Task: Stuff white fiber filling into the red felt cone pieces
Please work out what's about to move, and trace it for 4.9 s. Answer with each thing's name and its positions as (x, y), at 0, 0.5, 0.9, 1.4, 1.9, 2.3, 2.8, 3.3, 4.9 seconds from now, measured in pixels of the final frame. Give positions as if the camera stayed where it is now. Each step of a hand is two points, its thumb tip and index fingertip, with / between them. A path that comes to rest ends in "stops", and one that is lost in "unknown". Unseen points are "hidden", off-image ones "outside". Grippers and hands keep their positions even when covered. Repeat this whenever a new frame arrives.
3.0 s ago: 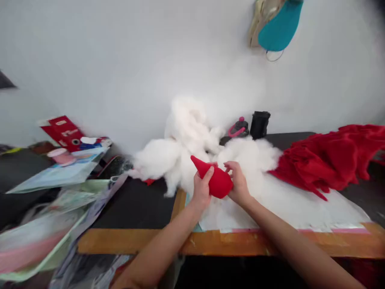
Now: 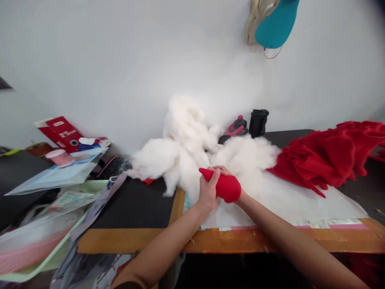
red felt cone: (224, 185) (216, 176) (223, 171) (217, 185) (221, 189) (222, 185) (221, 193) (217, 186) (243, 203)
left hand: (218, 168)/(221, 175) (197, 163)/(209, 166) (215, 169)/(215, 162) (210, 168)/(218, 171) (223, 177)/(224, 179) (222, 177)/(226, 171) (223, 177)/(224, 185) (210, 165)/(215, 173) (240, 200)/(237, 190)

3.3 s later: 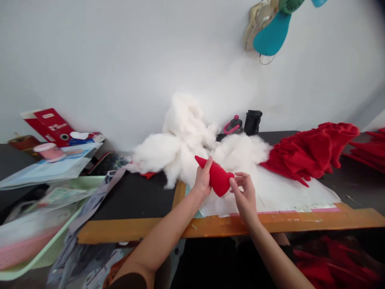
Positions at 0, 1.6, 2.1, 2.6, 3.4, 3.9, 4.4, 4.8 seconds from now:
red felt cone: (217, 177) (241, 190) (244, 192) (234, 179) (241, 179) (233, 180) (237, 177) (236, 180)
left hand: (212, 157)/(215, 165) (238, 188)/(236, 179) (239, 189)/(235, 183) (231, 180)/(231, 176) (227, 179)/(225, 185) (228, 182)/(228, 170) (234, 181)/(230, 169) (225, 183)/(229, 170)
right hand: (231, 180)/(233, 175) (247, 170)/(245, 173) (247, 173)/(244, 175) (240, 176)/(241, 164) (251, 183)/(243, 176) (238, 181)/(237, 166) (246, 178)/(242, 169) (247, 179)/(240, 171)

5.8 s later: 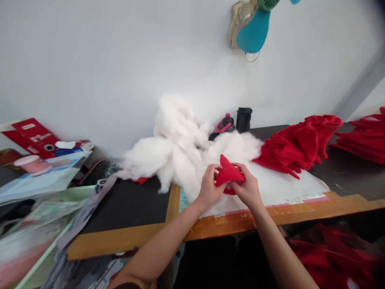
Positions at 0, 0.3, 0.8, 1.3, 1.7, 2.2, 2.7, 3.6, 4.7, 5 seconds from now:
red felt cone: (228, 173) (228, 176) (234, 171) (241, 174) (230, 182) (272, 194) hidden hidden hidden hidden
red felt cone: hidden hidden hidden hidden hidden hidden hidden (209, 161) (206, 161) (226, 185)
left hand: (225, 182)/(223, 171) (220, 180)/(222, 174) (224, 186)/(228, 173) (238, 194)/(235, 189) (246, 208)/(240, 176) (235, 194)/(240, 188) (225, 182)/(223, 177) (213, 164)/(207, 159) (201, 165)/(203, 162) (218, 177)/(222, 175)
right hand: (233, 181)/(231, 166) (235, 182)/(231, 169) (252, 168)/(236, 160) (246, 162)/(243, 162) (224, 178)/(226, 169) (278, 171)/(269, 174) (317, 219)/(314, 198) (212, 174)/(207, 167) (231, 151)/(234, 140) (218, 159)/(215, 158)

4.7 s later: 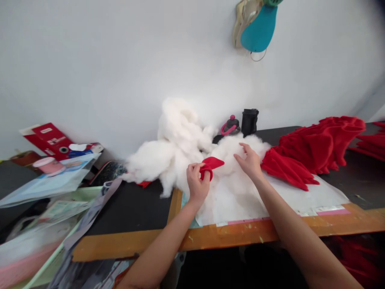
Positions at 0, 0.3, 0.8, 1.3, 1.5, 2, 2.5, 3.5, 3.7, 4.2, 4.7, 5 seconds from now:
red felt cone: (209, 166) (230, 192) (231, 195) (215, 180) (204, 173) (209, 181) (212, 174) (205, 170) (206, 170) (205, 168) (215, 162) (219, 158)
tuft of white fiber filling: hidden hidden hidden (231, 166) (233, 160) (218, 174) (218, 184) (212, 184) (215, 184) (220, 184) (226, 178) (223, 174)
left hand: (204, 170)/(206, 167) (222, 183)/(226, 181) (223, 186)/(230, 185) (209, 172)/(211, 172) (198, 168)/(198, 170) (208, 172)/(208, 174) (211, 176)/(212, 173) (213, 176)/(210, 172) (214, 175)/(211, 171) (211, 171)/(212, 169) (229, 182)/(222, 172) (218, 184)/(219, 171)
right hand: (236, 155)/(240, 144) (222, 164)/(219, 163) (239, 161)/(236, 159) (224, 169)/(219, 159) (232, 159)/(228, 152) (216, 179)/(215, 180) (221, 189)/(218, 189) (218, 183)/(217, 186) (220, 181)/(219, 187) (217, 182)/(216, 185) (222, 176)/(221, 175) (226, 168)/(224, 169)

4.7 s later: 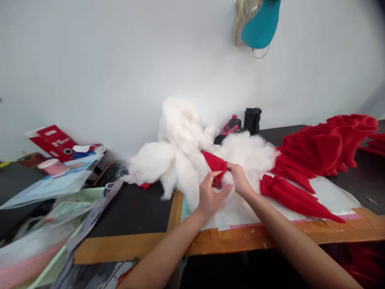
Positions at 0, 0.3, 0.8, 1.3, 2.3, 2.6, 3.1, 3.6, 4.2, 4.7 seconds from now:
red felt cone: (215, 164) (220, 159) (227, 155) (219, 163) (204, 167) (205, 163) (213, 167) (209, 181) (201, 175) (209, 177)
tuft of white fiber filling: (227, 180) (224, 176) (229, 163) hidden hidden hidden hidden hidden hidden hidden
left hand: (230, 185)/(223, 174) (219, 186)/(220, 173) (223, 180)/(215, 168) (228, 184)/(226, 189) (215, 173)/(214, 180) (221, 176)/(219, 180) (217, 177)/(212, 171) (214, 173)/(216, 179) (193, 164)/(203, 169) (201, 166)/(211, 170)
right hand: (223, 178)/(222, 177) (227, 170)/(225, 171) (229, 163)/(228, 161) (227, 172)/(227, 176) (220, 174)/(215, 173) (219, 175)/(213, 174) (217, 173)/(223, 181) (208, 205)/(199, 187) (204, 188)/(206, 187) (211, 190)/(214, 191)

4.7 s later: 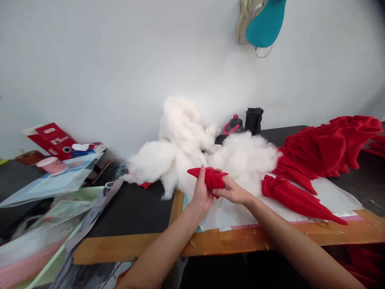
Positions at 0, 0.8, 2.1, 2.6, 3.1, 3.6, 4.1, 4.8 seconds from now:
left hand: (203, 165)/(213, 170) (211, 169)/(224, 169) (193, 164)/(204, 172) (193, 163)/(198, 164) (196, 164)/(199, 165) (202, 164)/(206, 173) (197, 164)/(209, 169) (215, 170)/(219, 181)
right hand: (213, 191)/(216, 192) (216, 184)/(219, 190) (205, 196)/(210, 194) (203, 197)/(208, 195) (207, 194)/(205, 187) (203, 198)/(204, 190) (205, 200)/(199, 176) (203, 207)/(198, 183)

